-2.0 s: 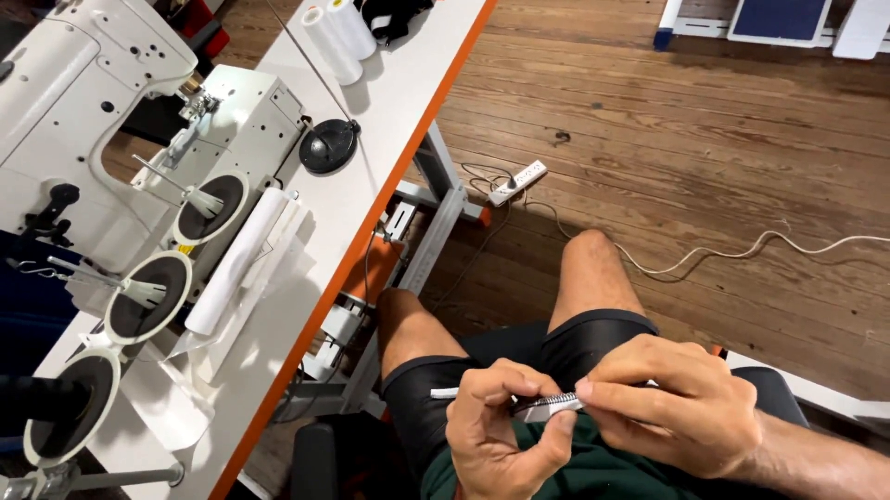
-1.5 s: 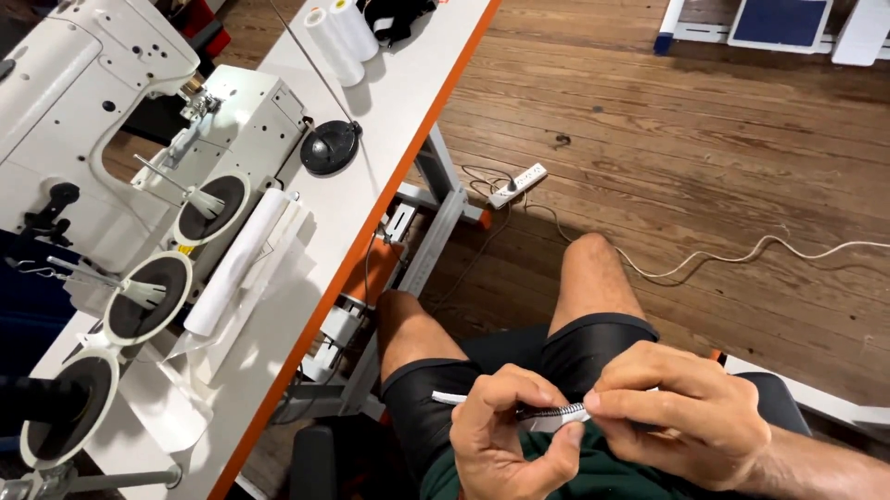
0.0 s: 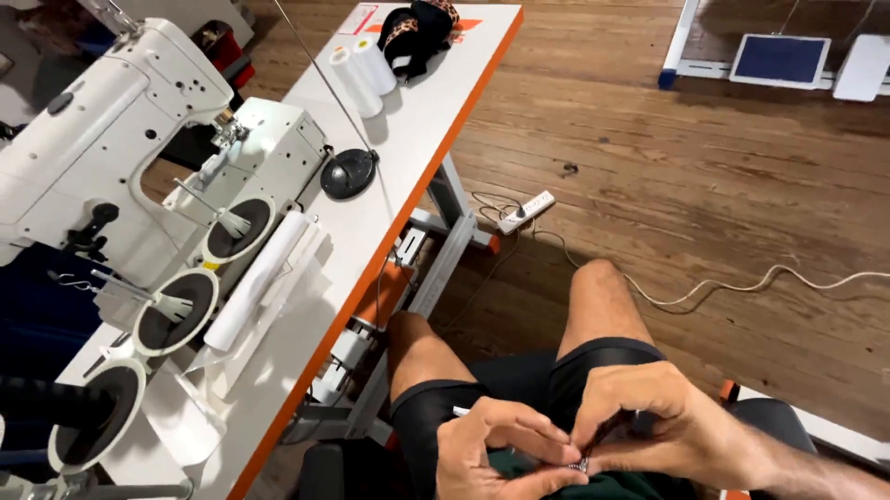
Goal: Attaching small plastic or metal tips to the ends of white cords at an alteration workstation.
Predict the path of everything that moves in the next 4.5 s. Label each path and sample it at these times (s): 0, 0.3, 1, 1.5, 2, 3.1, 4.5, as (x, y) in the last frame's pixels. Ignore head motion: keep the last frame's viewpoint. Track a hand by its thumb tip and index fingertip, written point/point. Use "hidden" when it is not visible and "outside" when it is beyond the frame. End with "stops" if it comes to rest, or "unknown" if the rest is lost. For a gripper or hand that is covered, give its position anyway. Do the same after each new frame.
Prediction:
white stitched fabric cord: (578, 465) (580, 474) (574, 433) (554, 402) (559, 412) (573, 427) (532, 381)
left hand: (590, 475)/(556, 424) (590, 477)/(573, 444) (569, 429)/(560, 427) (522, 402)/(523, 400) (552, 412)/(545, 418) (570, 431)/(563, 424) (439, 394)/(440, 383)
right hand: (583, 471)/(580, 452) (575, 478)/(557, 466) (577, 440)/(577, 429) (590, 408)/(583, 399) (578, 424)/(562, 408) (582, 430)/(574, 422) (616, 378)/(608, 377)

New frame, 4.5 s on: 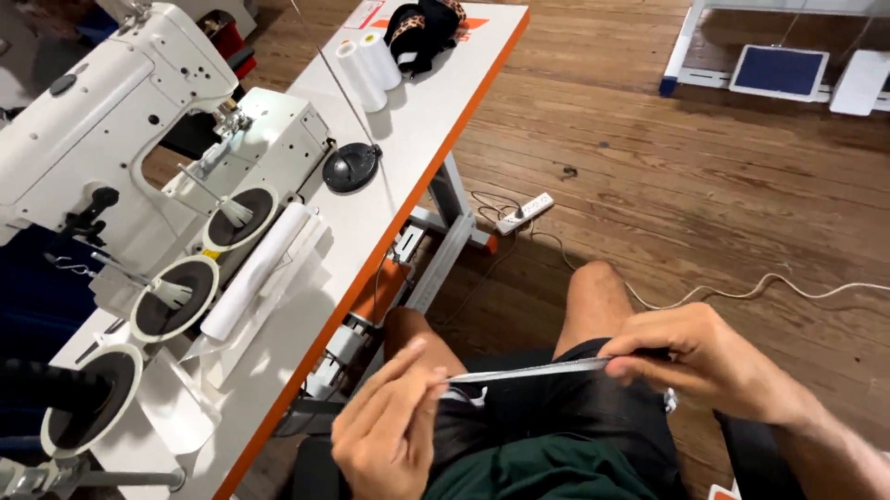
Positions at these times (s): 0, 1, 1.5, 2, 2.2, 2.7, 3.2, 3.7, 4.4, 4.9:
white stitched fabric cord: (528, 371) (561, 360) (572, 398) (569, 413) (570, 418) (572, 392) (572, 397) (556, 388) (533, 348) (490, 335)
left hand: (438, 379)/(439, 370) (556, 363)/(552, 353) (571, 396)/(568, 393) (580, 423)/(534, 377) (582, 426)/(535, 367) (562, 392)/(559, 393) (569, 398)/(564, 396) (542, 390)/(538, 390) (446, 371)/(450, 363) (294, 383)/(291, 374)
right hand: (612, 371)/(604, 370) (612, 370)/(578, 316) (583, 407)/(585, 403) (572, 424)/(556, 409) (575, 427)/(564, 421) (583, 390)/(579, 386) (582, 398)/(578, 392) (575, 397)/(573, 388) (648, 339)/(631, 330) (746, 284)/(735, 280)

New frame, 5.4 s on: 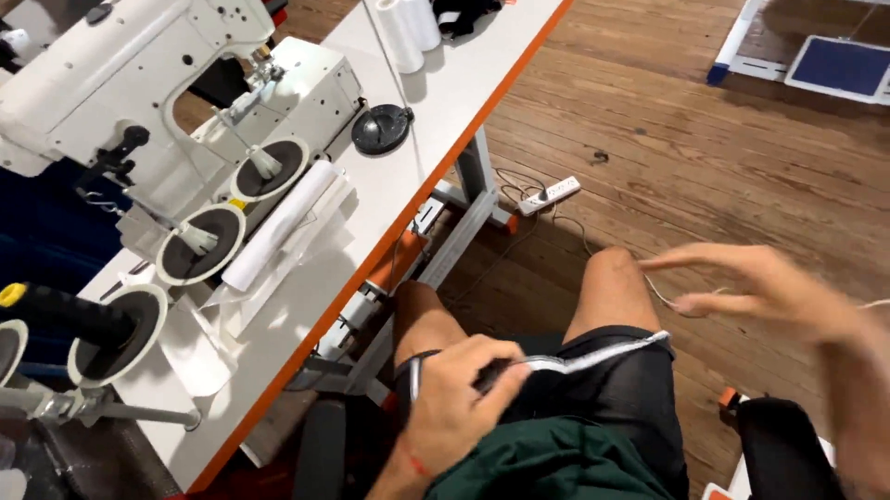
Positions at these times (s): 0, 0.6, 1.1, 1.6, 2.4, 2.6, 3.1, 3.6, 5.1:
white stitched fabric cord: (535, 362) (571, 408) (573, 409) (589, 198) (683, 165) (726, 212) (737, 289) (685, 332) (609, 229)
left hand: (522, 368)/(521, 365) (569, 410)/(546, 371) (580, 423)/(550, 346) (579, 217)/(573, 200) (672, 179)/(668, 156) (713, 233)/(702, 203) (718, 284)/(712, 279) (673, 327)/(652, 326) (416, 170)/(425, 165)
right hand: (680, 320)/(651, 276) (578, 410)/(576, 406) (579, 409)/(563, 403) (622, 198)/(602, 192) (699, 166)/(683, 122) (749, 208)/(723, 186) (740, 298)/(737, 281) (717, 349)/(694, 334) (888, 347)/(866, 365)

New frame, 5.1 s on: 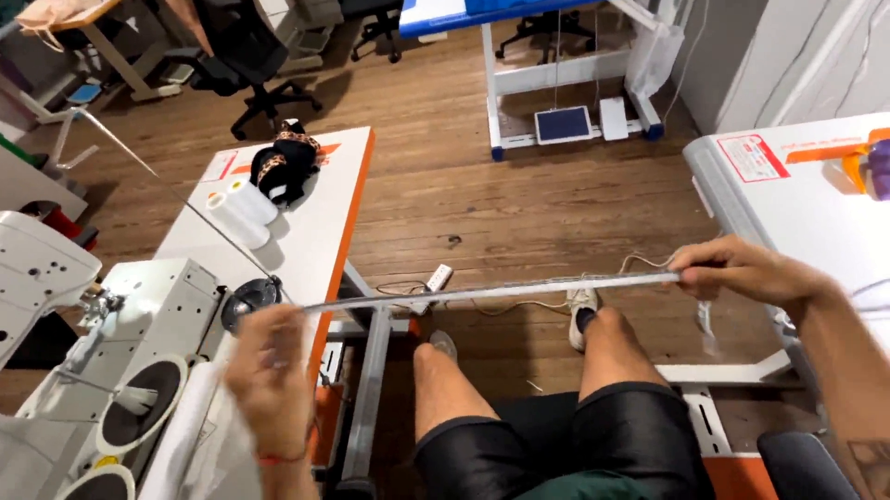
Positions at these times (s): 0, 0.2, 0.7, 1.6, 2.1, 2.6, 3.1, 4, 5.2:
white stitched fabric cord: (480, 293) (546, 357) (552, 380) (551, 392) (559, 384) (553, 375) (504, 344) (329, 370) (336, 343)
left hand: (307, 323)/(312, 315) (493, 357)/(494, 355) (546, 377)/(542, 380) (562, 403)/(554, 394) (558, 387)/(554, 386) (543, 376)/(540, 371) (448, 342)/(453, 332) (12, 445)/(59, 478) (70, 462)/(70, 440)
right hand: (680, 281)/(680, 298) (669, 330)/(650, 315) (565, 379)/(553, 376) (572, 394)/(553, 387) (576, 383)/(568, 378) (569, 383)/(559, 373) (579, 363)/(571, 361) (649, 296)/(646, 307) (682, 261)/(673, 258)

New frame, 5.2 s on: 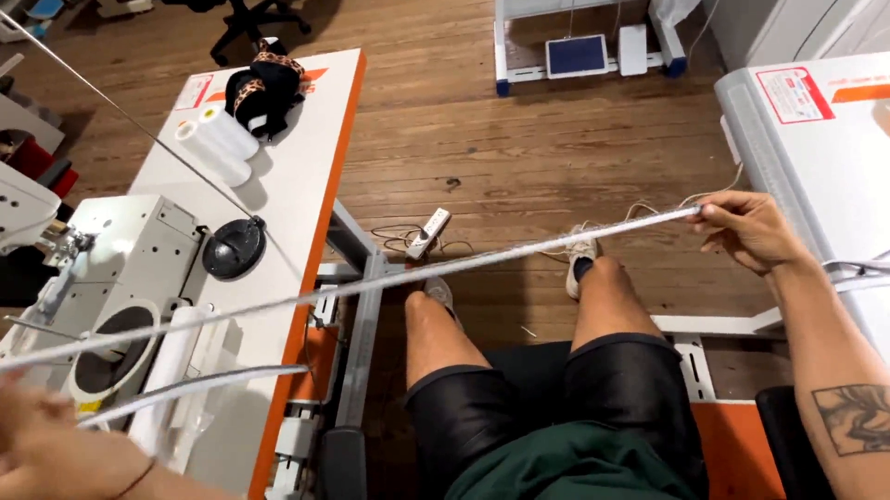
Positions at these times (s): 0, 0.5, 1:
white stitched fabric cord: (327, 293) (316, 340) (319, 316)

